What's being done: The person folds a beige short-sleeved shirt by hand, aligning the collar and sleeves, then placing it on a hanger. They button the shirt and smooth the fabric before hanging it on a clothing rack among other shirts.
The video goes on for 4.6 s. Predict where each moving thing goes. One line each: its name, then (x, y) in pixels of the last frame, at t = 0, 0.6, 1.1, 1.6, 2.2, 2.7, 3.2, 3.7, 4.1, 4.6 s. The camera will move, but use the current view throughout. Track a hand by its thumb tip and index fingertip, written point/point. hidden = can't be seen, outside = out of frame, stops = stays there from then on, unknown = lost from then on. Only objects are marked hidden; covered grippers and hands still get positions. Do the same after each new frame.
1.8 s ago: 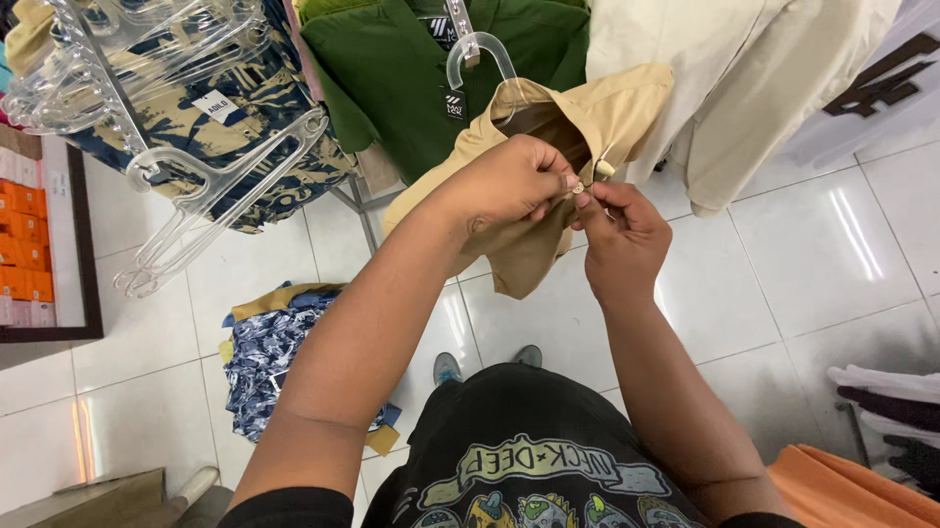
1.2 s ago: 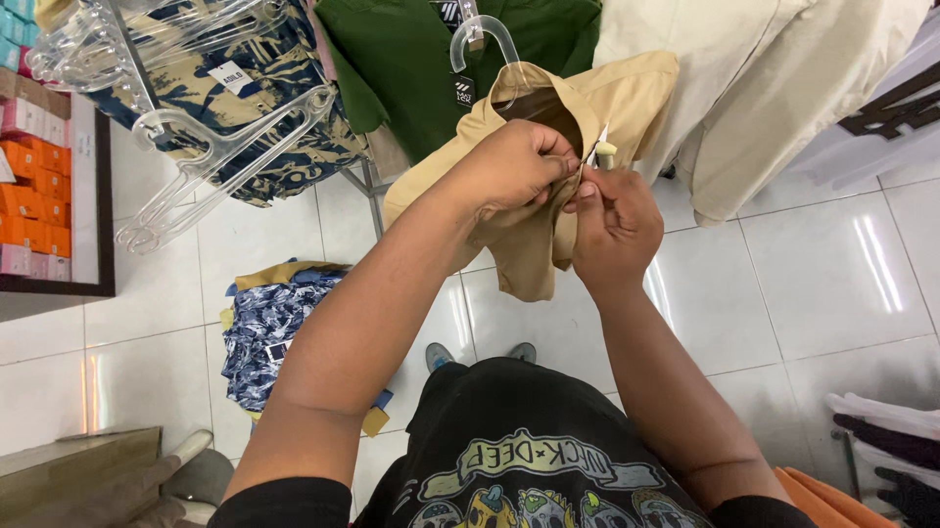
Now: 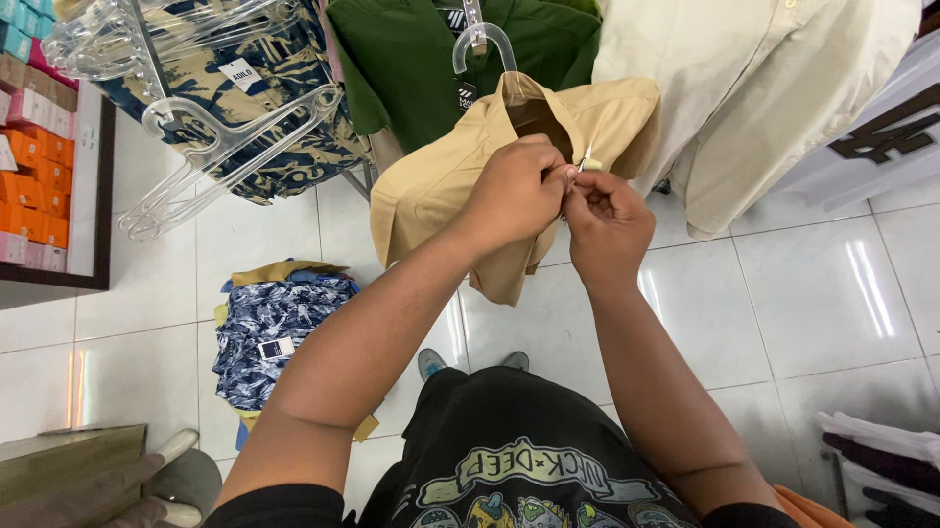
beige short-sleeved shirt with clear hanger: (511, 176) (511, 176) (497, 180) (468, 155) (477, 126) (480, 145) (468, 153) (477, 155) stops
left hand: (564, 169)/(559, 189) (554, 171)/(552, 187) (517, 166)/(519, 173) (400, 112)/(392, 79) (450, 101)/(452, 85) (440, 111)/(412, 101) (381, 137)/(377, 110) (360, 130)/(356, 129) (378, 164)/(362, 116) (434, 126)/(433, 121)
right hand: (573, 182)/(576, 180) (569, 188)/(572, 181) (538, 192)/(537, 186) (592, 139)/(591, 131) (524, 99)/(522, 88) (538, 99)/(552, 95) (582, 118)/(578, 110) (591, 101)/(600, 98) (580, 158)/(588, 96) (534, 113)/(531, 107)

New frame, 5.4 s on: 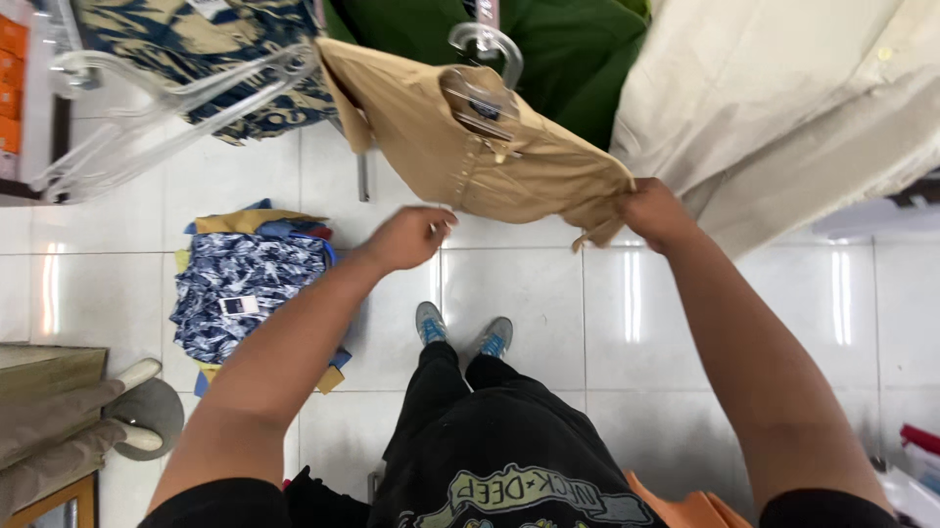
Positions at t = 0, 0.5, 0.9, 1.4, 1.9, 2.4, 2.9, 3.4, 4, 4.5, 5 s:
beige short-sleeved shirt with clear hanger: (477, 151) (507, 181) (475, 181) (453, 206) (446, 235) (440, 256) (434, 253) (471, 254) (494, 201) (478, 163) (455, 148)
left hand: (443, 229)/(456, 220) (507, 217)/(521, 225) (473, 248)/(463, 263) (459, 277)/(447, 304) (427, 270)/(436, 271) (424, 284)/(426, 299) (443, 290)/(447, 304) (447, 287)/(452, 307) (405, 325)/(410, 322) (347, 294)/(347, 281) (328, 87)/(299, 8)
right hand: (615, 202)/(610, 198) (596, 242)/(575, 211) (577, 254)/(566, 251) (568, 289)/(536, 302) (489, 350)/(508, 337) (561, 372)/(533, 372) (522, 332)/(513, 336) (616, 335)/(585, 342) (612, 296)/(609, 294) (585, 287)/(600, 277) (498, 271)/(496, 250)

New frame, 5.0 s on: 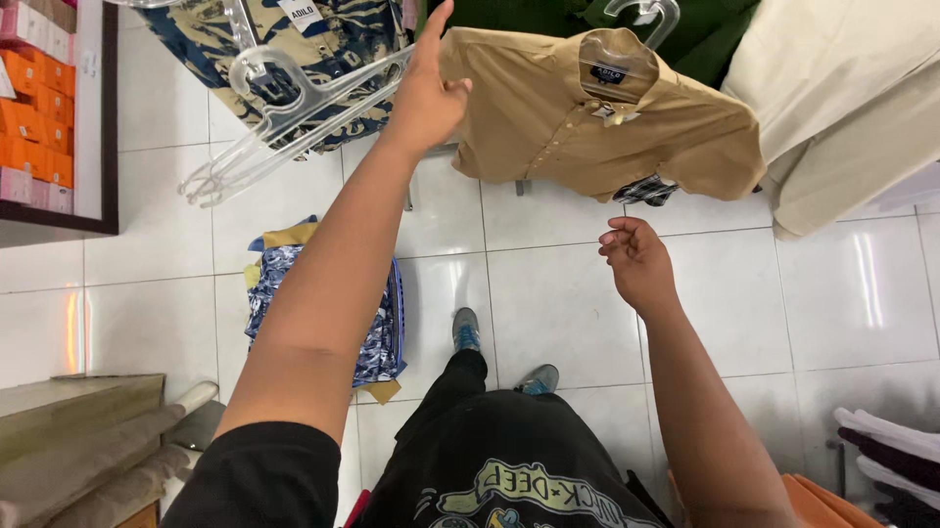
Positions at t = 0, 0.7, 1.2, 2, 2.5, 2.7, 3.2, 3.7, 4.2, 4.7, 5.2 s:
beige short-sleeved shirt with clear hanger: (587, 125) (598, 146) (579, 171) (621, 212) (594, 225) (581, 225) (536, 227) (525, 213) (514, 193) (544, 122) (540, 121)
left hand: (463, 78)/(450, 4) (468, 187)/(467, 186) (493, 231)/(503, 211) (519, 278)/(523, 300) (527, 309)/(532, 310) (472, 284)/(490, 307) (421, 262)/(443, 289) (406, 251)/(419, 276) (413, 194)/(422, 219) (451, 241)/(439, 237) (472, 163)/(451, 168)
right hand: (616, 246)/(610, 227) (511, 206)/(501, 216) (541, 239)/(526, 220) (658, 291)/(637, 316) (675, 294)/(656, 316) (642, 297)/(631, 314) (599, 299)/(572, 321) (587, 290)/(558, 303) (534, 287)/(514, 293) (585, 255)/(573, 260) (627, 177)/(626, 174)

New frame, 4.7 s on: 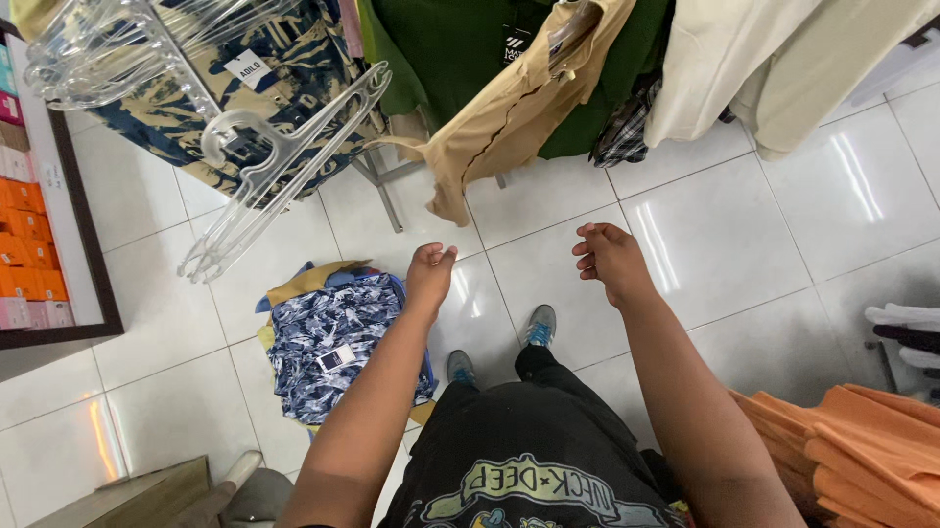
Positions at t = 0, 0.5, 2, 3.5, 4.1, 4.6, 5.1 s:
beige short-sleeved shirt with clear hanger: (514, 110) (509, 110) (564, 208) (580, 251) (581, 256) (544, 251) (508, 287)
left hand: (454, 249)/(441, 248) (454, 168)/(435, 179) (414, 230)/(432, 244) (399, 292)/(422, 305) (441, 349)/(435, 309) (361, 308)/(384, 324) (349, 348)/(355, 339)
right hand: (588, 226)/(578, 234) (606, 141)/(603, 138) (697, 267)/(678, 281) (768, 264)/(742, 272) (754, 295)/(735, 268) (722, 292)/(705, 309) (698, 405)/(685, 350)

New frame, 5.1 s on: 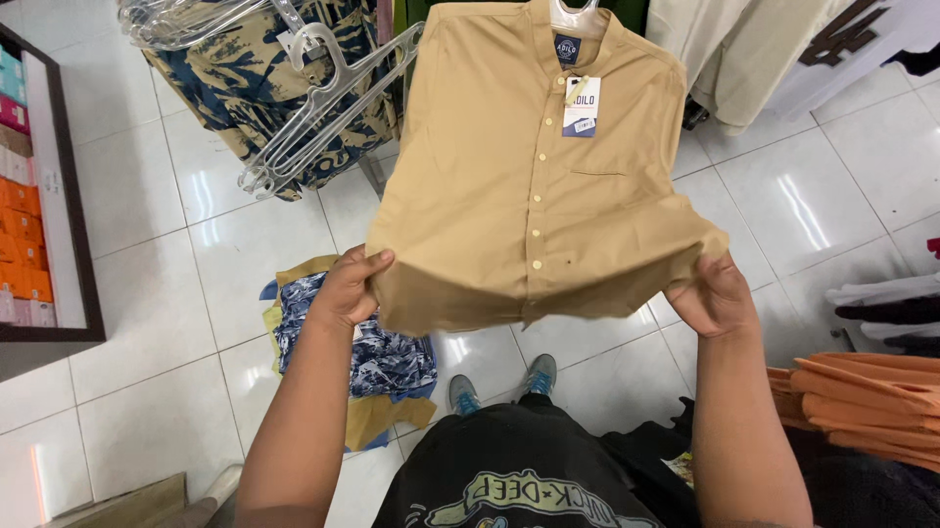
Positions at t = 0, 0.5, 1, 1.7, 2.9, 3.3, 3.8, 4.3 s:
beige short-sleeved shirt with clear hanger: (539, 173) (534, 178) (537, 191) (536, 180) (552, 157) (546, 146) (555, 166) (521, 153)
left hand: (388, 259)/(393, 254) (397, 226)/(409, 245) (403, 245)/(411, 250) (400, 246)/(412, 261) (396, 211)/(401, 209) (428, 192)/(430, 180) (561, 242)/(566, 238) (404, 219)/(409, 210)
right hand: (699, 254)/(684, 218) (678, 248)/(668, 264) (697, 262)/(682, 242) (693, 246)/(681, 252) (691, 248)/(693, 249) (709, 228)/(708, 221) (577, 254)/(573, 250) (660, 237)/(667, 230)

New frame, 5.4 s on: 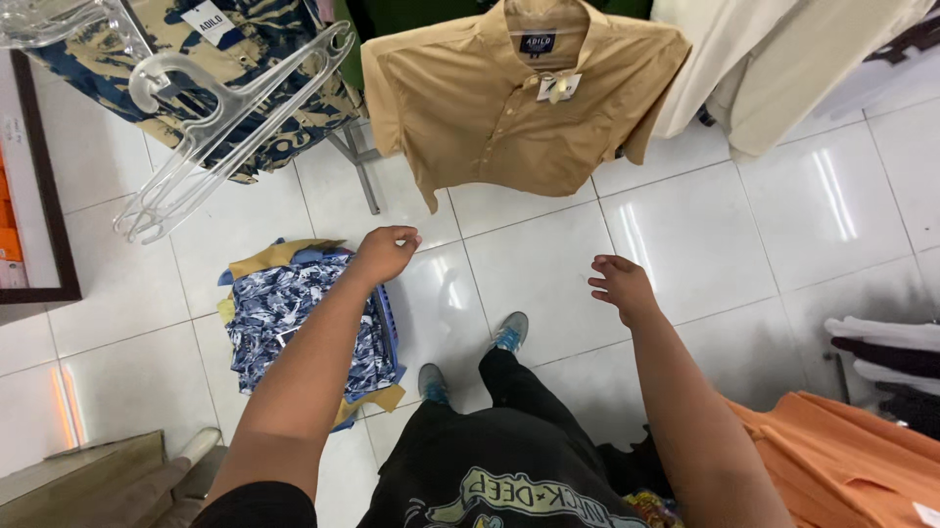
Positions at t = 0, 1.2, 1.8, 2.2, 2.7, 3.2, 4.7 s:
beige short-sleeved shirt with clear hanger: (514, 106) (520, 97) (526, 114) (522, 124) (512, 129) (509, 138) (520, 152)
left hand: (415, 241)/(416, 231) (474, 41)/(479, 33) (471, 36)/(474, 38) (436, 87)/(429, 78) (392, 123)/(379, 125) (352, 143)/(363, 150) (331, 163)/(329, 183)
right hand: (600, 262)/(597, 261) (606, 24)/(596, 14) (601, 21)/(604, 7) (636, 16)/outside (659, 35)/(650, 26) (668, 90)/(672, 81) (698, 153)/(676, 155)

